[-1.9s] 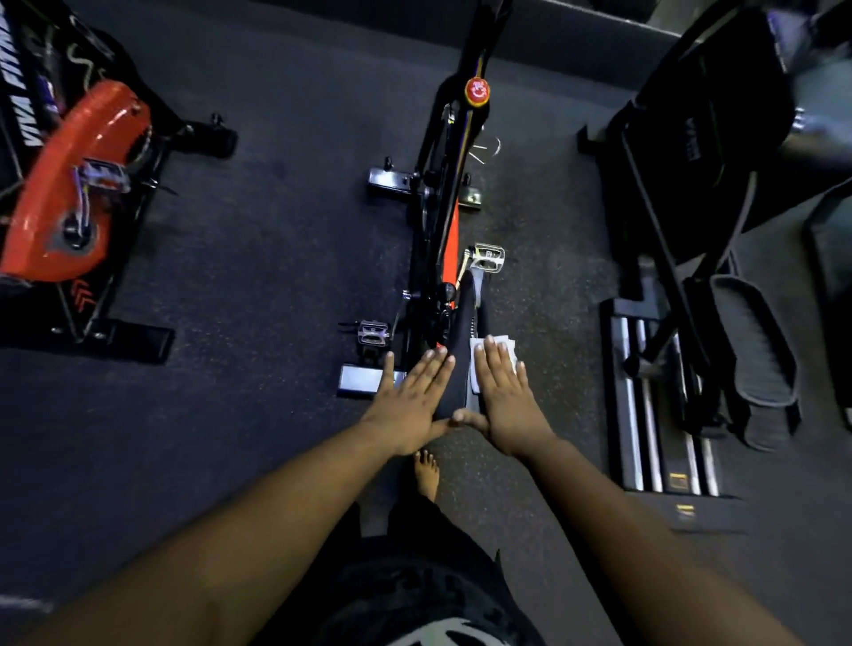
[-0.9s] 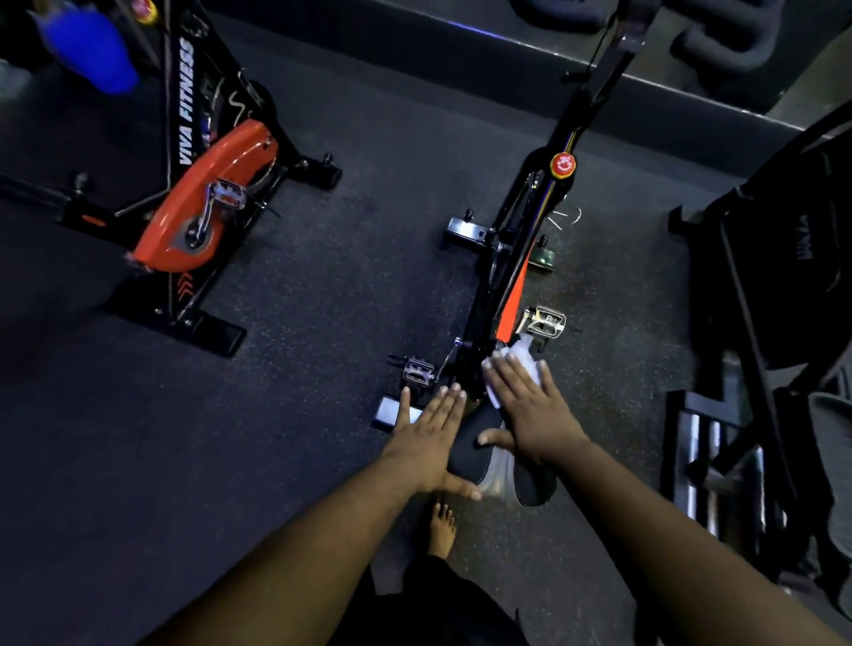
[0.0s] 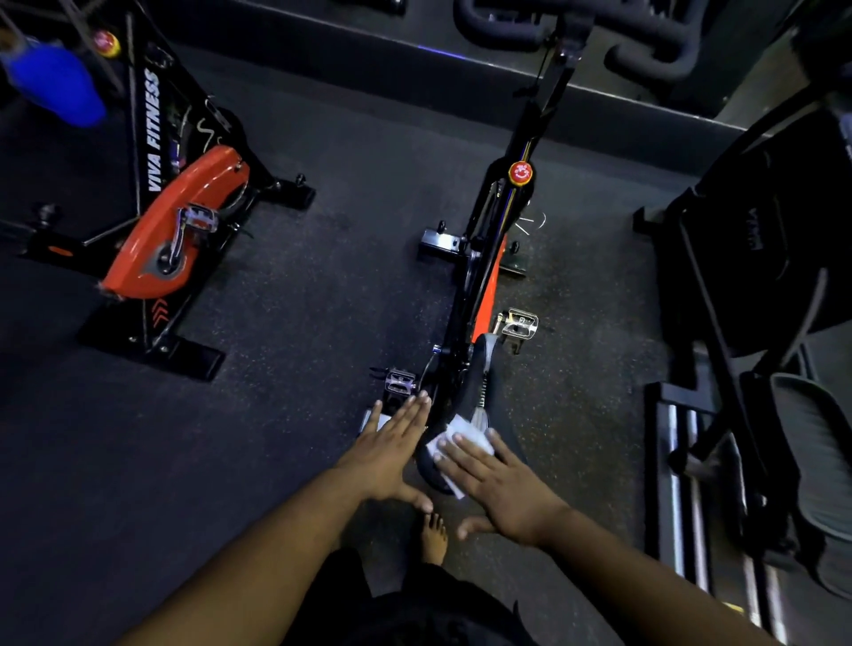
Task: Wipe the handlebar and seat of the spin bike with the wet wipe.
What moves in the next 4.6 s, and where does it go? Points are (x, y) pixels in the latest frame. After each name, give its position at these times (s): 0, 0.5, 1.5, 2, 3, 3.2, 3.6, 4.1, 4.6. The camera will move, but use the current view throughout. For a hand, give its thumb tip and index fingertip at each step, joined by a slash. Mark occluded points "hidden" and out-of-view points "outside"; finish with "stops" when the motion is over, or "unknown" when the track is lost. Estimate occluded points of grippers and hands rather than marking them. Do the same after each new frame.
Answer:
white wet wipe: (459, 449) (482, 465) (498, 382) (490, 398) (494, 414) (503, 467) (495, 429) (470, 465) (510, 470)
left hand: (434, 510)/(423, 399) (425, 479)/(430, 383) (443, 419)/(484, 340) (424, 387)/(483, 325) (429, 359)/(495, 336) (432, 356)/(497, 337) (430, 348)/(501, 344) stops
right hand: (453, 530)/(447, 450) (433, 533)/(467, 464) (443, 405)/(501, 370) (415, 414)/(476, 393) (423, 385)/(494, 406) (441, 413)/(512, 459) (441, 385)/(508, 424) (429, 406)/(483, 469) (473, 400)/(526, 473)

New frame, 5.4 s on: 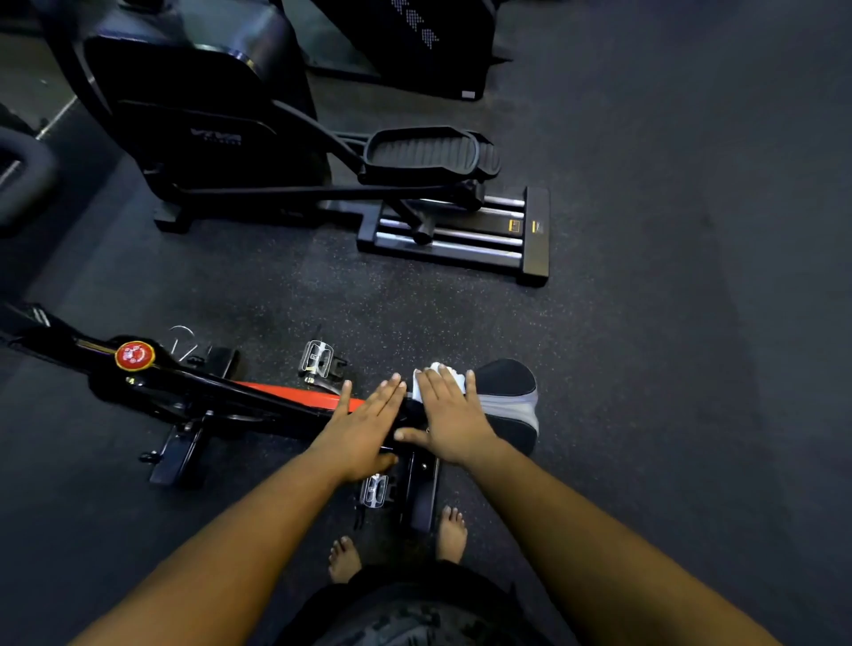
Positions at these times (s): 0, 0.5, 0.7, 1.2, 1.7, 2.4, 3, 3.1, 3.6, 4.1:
white wet wipe: (438, 380) (502, 433) (487, 403) (514, 368) (408, 385) (341, 407) hidden hidden hidden hidden
left hand: (396, 456)/(399, 379) (401, 460)/(412, 381) (401, 461)/(412, 382) (406, 462)/(411, 380) (383, 453)/(383, 379) (291, 453)/(307, 391) (329, 454)/(338, 405) (332, 458)/(340, 408) (323, 448)/(331, 402) (327, 452)/(334, 405)
right hand: (395, 431)/(423, 370) (459, 512)/(490, 449) (451, 466)/(481, 409) (466, 411)/(504, 359) (411, 409)/(394, 370) (344, 430)/(339, 418) (353, 440)/(364, 422) (353, 429)/(363, 421) (356, 419)/(364, 414) (361, 429)/(358, 426)

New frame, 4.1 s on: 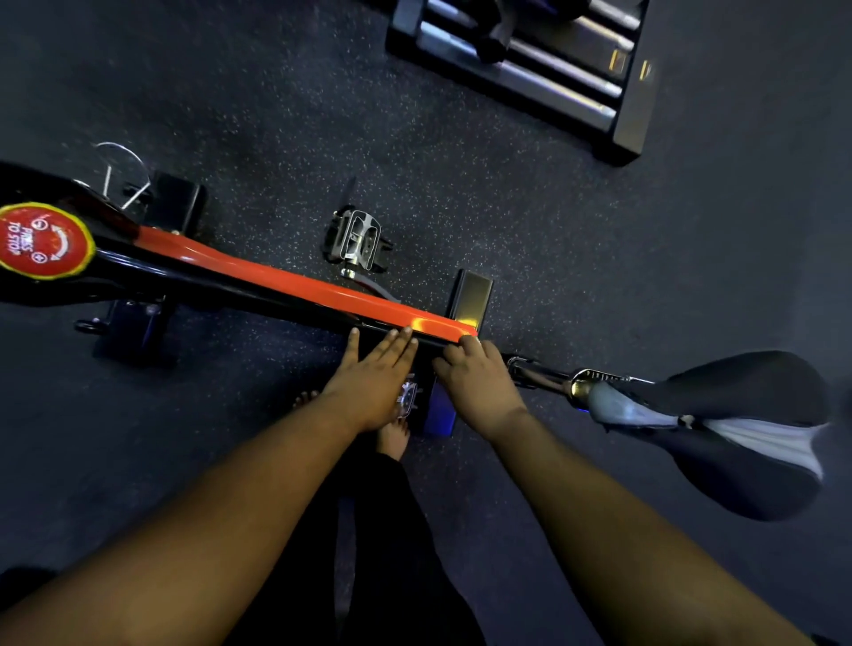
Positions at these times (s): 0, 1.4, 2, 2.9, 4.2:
white wet wipe: hidden (310, 397) (40, 374) (40, 254) (67, 269)
left hand: (403, 405)/(411, 335) (345, 410)/(362, 400) (3, 387)/(24, 375) unknown
right hand: (454, 379)/(444, 369) (343, 449)/(310, 370) (30, 368)/(41, 347) (55, 307)/(26, 240) (93, 309)/(74, 278)

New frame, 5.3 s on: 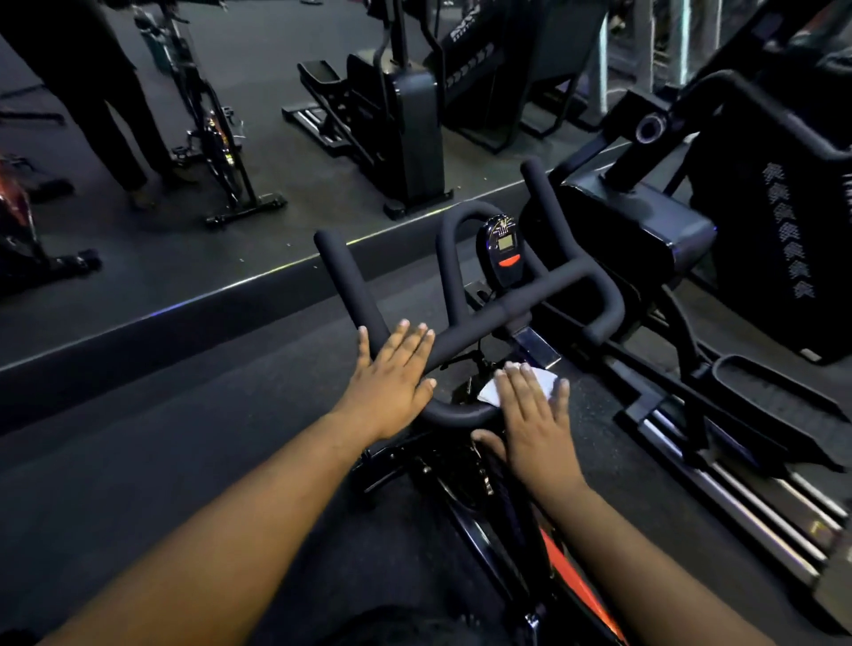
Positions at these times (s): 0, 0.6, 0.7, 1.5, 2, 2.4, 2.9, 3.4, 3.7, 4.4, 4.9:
white wet wipe: (516, 386) (450, 407) (443, 398) (511, 390) (428, 336) (342, 288) (325, 251) (342, 261) (392, 348) (457, 320) (450, 406)
left hand: (433, 374)/(428, 326) (433, 374)/(429, 326) (432, 372)/(428, 326) (440, 374)/(430, 325) (392, 336)/(376, 274) (337, 280)/(337, 225) (315, 256)/(312, 204) (319, 269)/(321, 215) (354, 308)/(357, 254) (401, 342)/(396, 291) (401, 339)/(400, 300)
right hand: (474, 428)/(504, 376) (428, 444)/(466, 408) (420, 426)/(466, 406) (464, 443)/(494, 390) (456, 356)/(429, 326) (364, 302)/(343, 260) (345, 276)/(321, 230) (360, 290)/(327, 257) (416, 386)/(385, 379) (475, 347)/(457, 323) (458, 436)/(442, 408)

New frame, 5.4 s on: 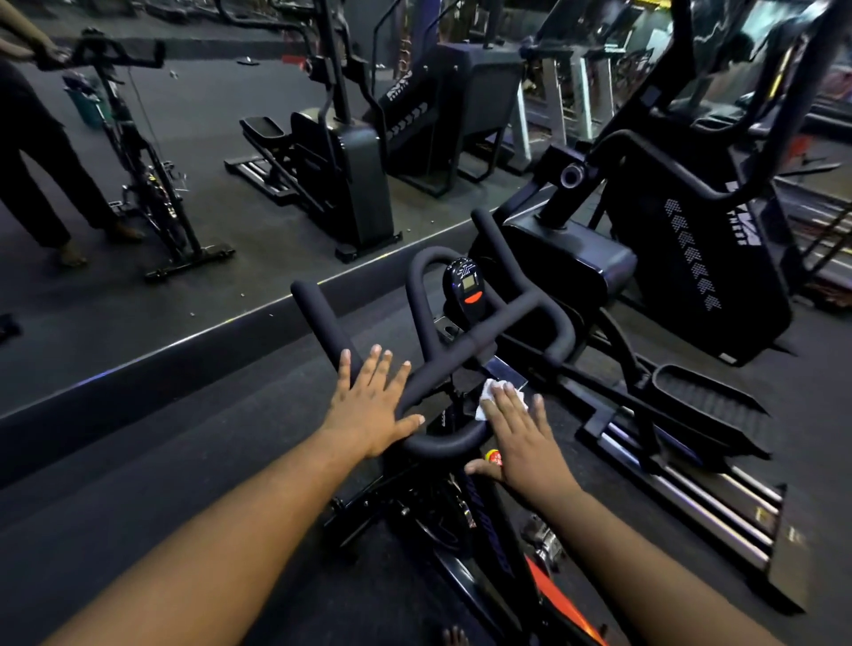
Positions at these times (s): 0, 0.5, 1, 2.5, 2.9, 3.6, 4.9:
white wet wipe: (498, 398) (496, 403) (420, 304) (405, 282) (445, 248) (491, 309) (505, 369)
left hand: (421, 411)/(405, 356) (432, 397)/(404, 341) (427, 397)/(402, 340) (461, 369)/(402, 306) (464, 370)/(414, 301) (462, 371)/(414, 303) (471, 396)/(457, 332)
right hand: (466, 460)/(489, 407) (515, 404)/(484, 390) (434, 347)/(411, 332) (432, 301)/(413, 301) (460, 248)/(435, 242) (507, 333)/(487, 305) (536, 398)/(503, 369)

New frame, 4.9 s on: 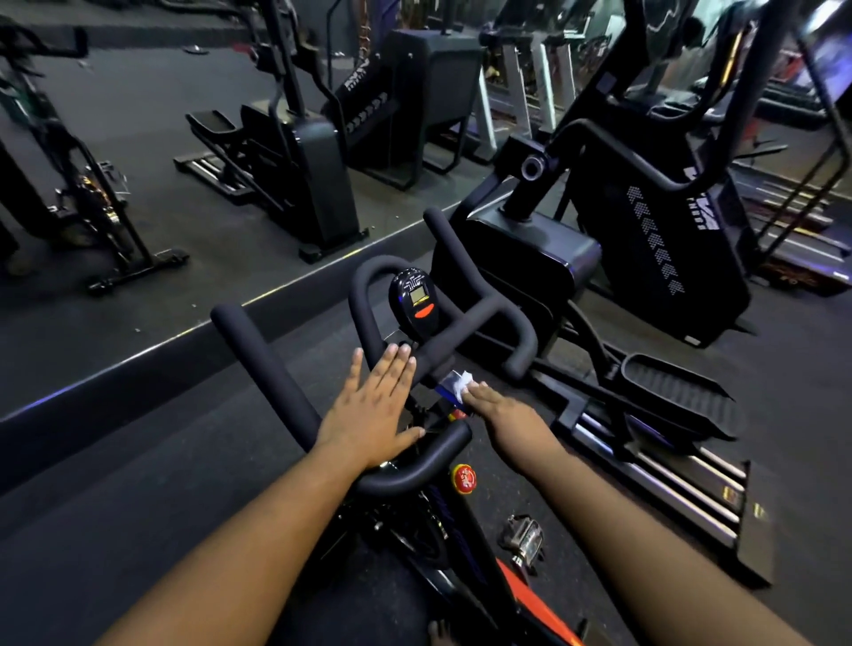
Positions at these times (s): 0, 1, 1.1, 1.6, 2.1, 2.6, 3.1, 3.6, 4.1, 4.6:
white wet wipe: (463, 386) (523, 319) (511, 310) (496, 284) (482, 274) (446, 236) (458, 233) (473, 272) (485, 301) (469, 318)
left hand: (425, 421)/(408, 352) (474, 346)/(476, 297) (474, 346)/(477, 296) (481, 340)/(482, 283) (475, 335)/(478, 285) (471, 334)/(474, 287) (473, 333)/(477, 286) (476, 340)/(480, 289) (465, 349)/(460, 300) (419, 402)/(406, 344)
right hand: (497, 415)/(461, 386) (516, 350)/(519, 314) (504, 331)/(512, 299) (505, 293)/(503, 270) (493, 286)/(480, 264) (465, 258)/(443, 226) (477, 247)/(454, 227) (493, 295)/(469, 276) (512, 321)/(479, 293) (486, 344)/(459, 317)

